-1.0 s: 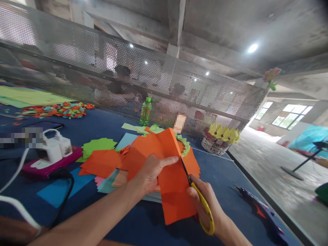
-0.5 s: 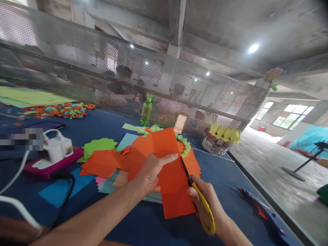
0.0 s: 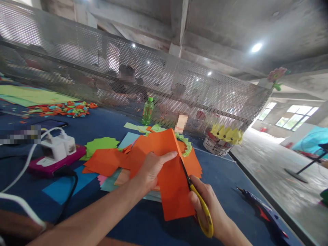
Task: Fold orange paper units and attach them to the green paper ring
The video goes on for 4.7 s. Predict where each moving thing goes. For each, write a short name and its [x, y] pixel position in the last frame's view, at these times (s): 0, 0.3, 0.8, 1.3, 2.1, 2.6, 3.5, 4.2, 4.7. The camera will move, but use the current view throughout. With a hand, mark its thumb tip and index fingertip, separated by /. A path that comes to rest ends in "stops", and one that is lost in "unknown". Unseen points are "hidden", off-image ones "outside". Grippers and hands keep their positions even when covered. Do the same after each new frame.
stack of wide orange paper strips: [173, 176] [174, 179] [175, 183] [177, 187] [178, 187] [177, 187] [179, 193] stops
left hand: [179, 152]/[175, 152] [180, 153]/[177, 155] [183, 157]/[179, 157] [184, 157]/[181, 158] [185, 158]/[181, 158] [185, 158]/[180, 159] [189, 165]/[186, 164] [189, 168]/[186, 164] [179, 152]/[175, 151]

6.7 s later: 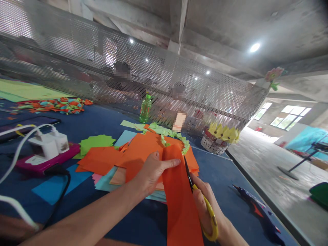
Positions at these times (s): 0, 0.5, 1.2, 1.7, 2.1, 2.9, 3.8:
stack of wide orange paper strips: [180, 195] [180, 195] [179, 195] [181, 200] [180, 200] [178, 203] [178, 203]
left hand: [184, 160]/[177, 158] [184, 160]/[177, 158] [184, 162]/[180, 157] [190, 168]/[183, 163] [181, 155]/[176, 151] [184, 158]/[181, 160] [185, 160]/[182, 162]
right hand: [196, 190]/[185, 190] [191, 190]/[188, 194] [191, 191]/[188, 196] [194, 188]/[186, 190] [193, 184]/[188, 190] [190, 193]/[182, 190] [191, 189]/[178, 174]

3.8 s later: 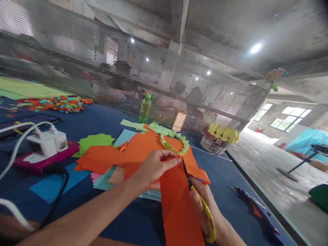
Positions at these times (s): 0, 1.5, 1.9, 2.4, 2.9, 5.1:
yellow and red handled scissors: [197, 195] [197, 194] [196, 194] [198, 196] [197, 195] [206, 199]
left hand: [184, 160]/[181, 162] [182, 157]/[179, 163] [182, 157]/[179, 163] [184, 161]/[180, 165] [184, 162]/[180, 166] [184, 164]/[175, 168]
right hand: [190, 189]/[178, 174] [187, 188]/[187, 193] [187, 192]/[188, 196] [190, 194]/[188, 196] [186, 196]/[188, 196] [205, 187]/[180, 192]

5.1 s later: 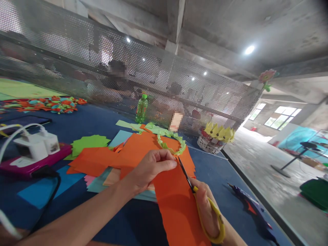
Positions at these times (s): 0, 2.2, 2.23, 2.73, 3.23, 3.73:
yellow and red handled scissors: [201, 198] [207, 171] [206, 171] [225, 174] [228, 193] [230, 205]
stack of wide orange paper strips: [175, 205] [188, 179] [188, 179] [190, 184] [173, 157] [124, 197]
left hand: [179, 164]/[171, 168] [183, 174]/[179, 168] [182, 174]/[177, 169] [172, 169]/[165, 172] [160, 148]/[158, 150] [118, 170]/[111, 175]
right hand: [200, 186]/[176, 192] [203, 164]/[202, 163] [203, 164]/[202, 163] [219, 160]/[214, 164] unknown

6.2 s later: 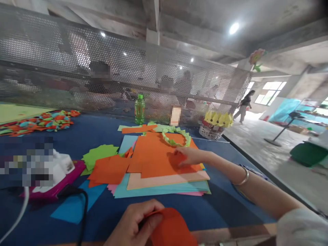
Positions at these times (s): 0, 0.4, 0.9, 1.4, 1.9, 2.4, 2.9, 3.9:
stack of wide orange paper strips: hidden [187, 204] [183, 183] [182, 197] [184, 195] [181, 193] [183, 191] [187, 195]
right hand: [178, 167]/[173, 157] [189, 176]/[192, 178] [199, 179]/[200, 185] [208, 195]/[202, 189] [209, 193]/[205, 183] [211, 195]/[207, 176] [208, 195]/[203, 189] [208, 197]/[204, 191]

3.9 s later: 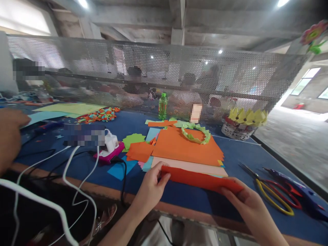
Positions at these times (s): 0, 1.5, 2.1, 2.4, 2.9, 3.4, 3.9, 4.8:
stack of wide orange paper strips: [200, 180] [213, 191] [212, 190] [211, 189] [215, 192] [212, 189] [207, 193] [200, 189]
small orange paper rectangle: [140, 151] [141, 149] [144, 151] [145, 148] [198, 181] [196, 186] [191, 192] [190, 192]
left hand: [169, 173]/[170, 172] [147, 158]/[144, 153] [139, 152]/[140, 157] [137, 146]/[138, 146] [173, 183]/[190, 176] [174, 181]/[179, 162] [188, 187]/[192, 178] [190, 187]/[192, 184]
right hand: [221, 187]/[218, 182] [234, 191]/[230, 177] [234, 188]/[230, 176] [233, 188]/[229, 176] [233, 188]/[230, 176] [235, 187]/[232, 176] [233, 187]/[227, 175] [203, 184]/[203, 191]

